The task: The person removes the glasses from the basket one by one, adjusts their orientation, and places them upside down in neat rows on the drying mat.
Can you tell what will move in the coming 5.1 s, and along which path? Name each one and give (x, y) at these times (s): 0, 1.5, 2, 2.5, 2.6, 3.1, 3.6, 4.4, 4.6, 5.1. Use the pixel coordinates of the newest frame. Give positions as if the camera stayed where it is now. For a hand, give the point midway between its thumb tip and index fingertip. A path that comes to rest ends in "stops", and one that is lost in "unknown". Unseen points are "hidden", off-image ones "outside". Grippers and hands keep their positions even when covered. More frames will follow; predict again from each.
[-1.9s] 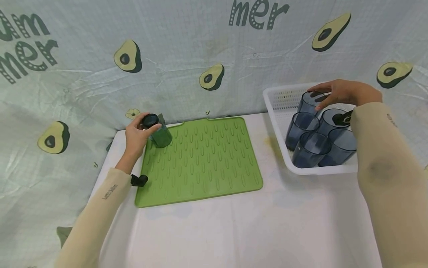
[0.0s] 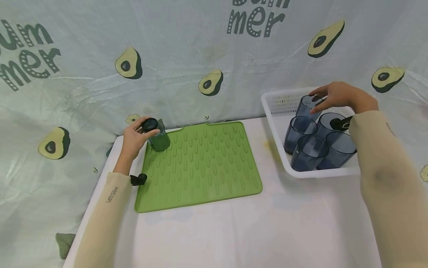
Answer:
translucent blue drinking glass: (308, 108) (312, 96) (310, 91) (304, 91) (305, 91) (299, 87) (292, 90) (292, 91) (290, 92) (288, 95)
right hand: (307, 103) (313, 90) (310, 78) (306, 82) (304, 81) (299, 75) (289, 81) (288, 82) (286, 83) (284, 85)

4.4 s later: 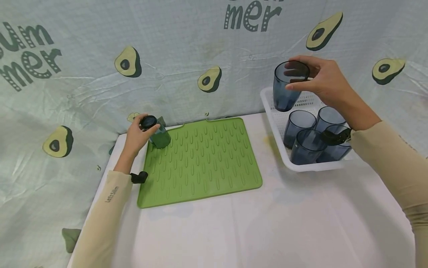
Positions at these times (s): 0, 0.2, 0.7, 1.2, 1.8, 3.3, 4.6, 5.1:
translucent blue drinking glass: (290, 86) (288, 86) (286, 89) (282, 89) (281, 90) (275, 91) (271, 95) (266, 96)
left hand: (150, 119) (149, 118) (147, 116) (149, 116) (159, 115) (184, 122) (194, 128) (199, 130)
right hand: (285, 76) (284, 78) (281, 79) (278, 80) (275, 81) (268, 83) (264, 86) (259, 87)

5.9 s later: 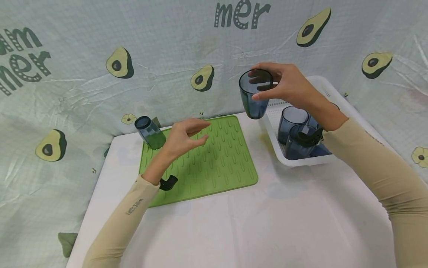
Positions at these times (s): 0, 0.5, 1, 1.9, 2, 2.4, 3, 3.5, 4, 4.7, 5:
translucent blue drinking glass: (255, 93) (254, 94) (252, 96) (248, 98) (248, 98) (246, 99) (241, 102) (241, 104) (240, 102) (239, 106) (241, 110)
left hand: (207, 131) (211, 133) (216, 133) (225, 129) (225, 129) (229, 122) (235, 117) (234, 121) (226, 119) (219, 112) (221, 110)
right hand: (248, 84) (247, 85) (243, 87) (241, 90) (241, 90) (239, 89) (235, 92) (235, 95) (239, 93) (249, 102) (248, 109)

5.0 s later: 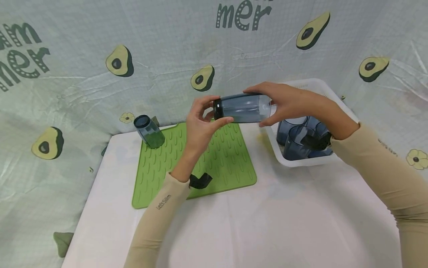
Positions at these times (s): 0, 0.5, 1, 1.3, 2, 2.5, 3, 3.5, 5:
translucent blue drinking glass: (243, 109) (241, 113) (241, 112) (239, 108) (236, 114) (234, 114) (234, 125) (227, 126) (206, 128)
left hand: (223, 109) (227, 112) (224, 106) (222, 103) (226, 110) (225, 111) (229, 124) (225, 122) (206, 124)
right hand: (250, 109) (246, 115) (246, 115) (244, 113) (240, 120) (239, 122) (240, 129) (252, 123) (291, 121)

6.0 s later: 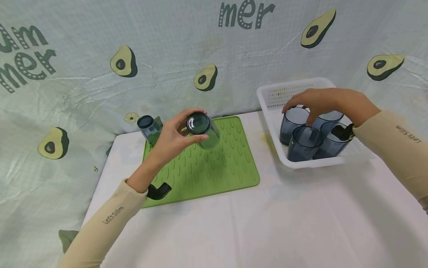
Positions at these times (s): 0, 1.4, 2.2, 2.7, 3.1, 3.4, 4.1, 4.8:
translucent blue drinking glass: (203, 130) (188, 127) (182, 127) (180, 128) stops
left hand: (203, 124) (186, 118) (180, 117) (178, 118) (176, 121) (177, 120) stops

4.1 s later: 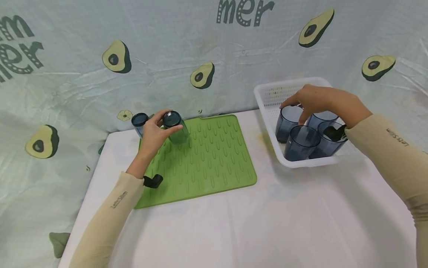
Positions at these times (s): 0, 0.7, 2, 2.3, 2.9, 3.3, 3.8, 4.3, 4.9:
left hand: (174, 118) (174, 115) (168, 110) (169, 111) stops

